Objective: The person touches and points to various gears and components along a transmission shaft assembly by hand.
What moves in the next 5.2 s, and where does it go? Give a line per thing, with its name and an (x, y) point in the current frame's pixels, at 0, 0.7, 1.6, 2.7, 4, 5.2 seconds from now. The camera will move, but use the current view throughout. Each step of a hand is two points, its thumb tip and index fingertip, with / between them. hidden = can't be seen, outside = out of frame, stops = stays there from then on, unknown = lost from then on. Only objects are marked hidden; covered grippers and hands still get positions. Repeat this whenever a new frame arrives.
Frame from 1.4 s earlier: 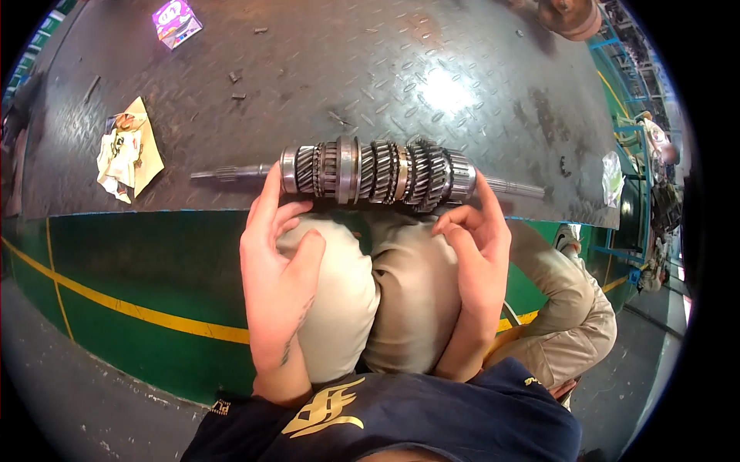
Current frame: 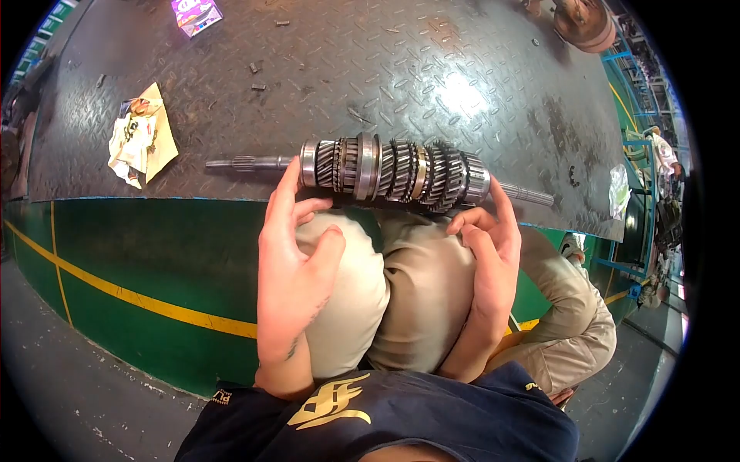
left hand: (330, 231)/(302, 160) (323, 230)/(301, 166) (329, 231)/(298, 167) (335, 231)/(290, 168) (331, 237)/(302, 165) (331, 238)/(303, 165)

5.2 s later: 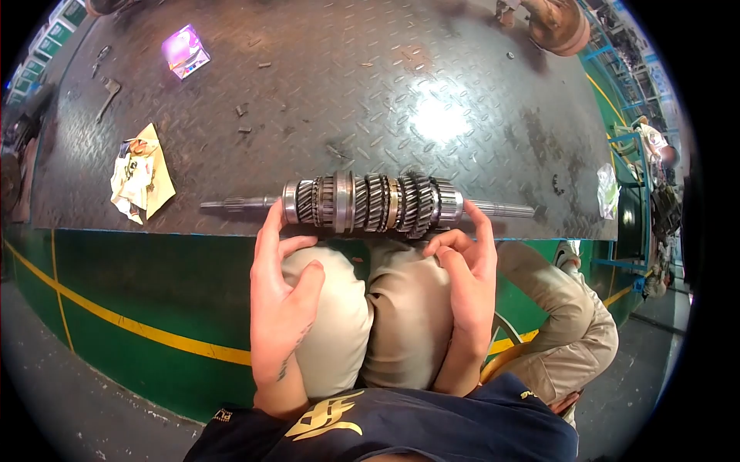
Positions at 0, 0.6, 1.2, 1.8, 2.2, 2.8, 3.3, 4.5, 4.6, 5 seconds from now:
left hand: (312, 268)/(285, 203) (311, 263)/(282, 203) (315, 264)/(286, 198) (331, 265)/(285, 194) (327, 265)/(285, 197) (320, 263)/(285, 198) stops

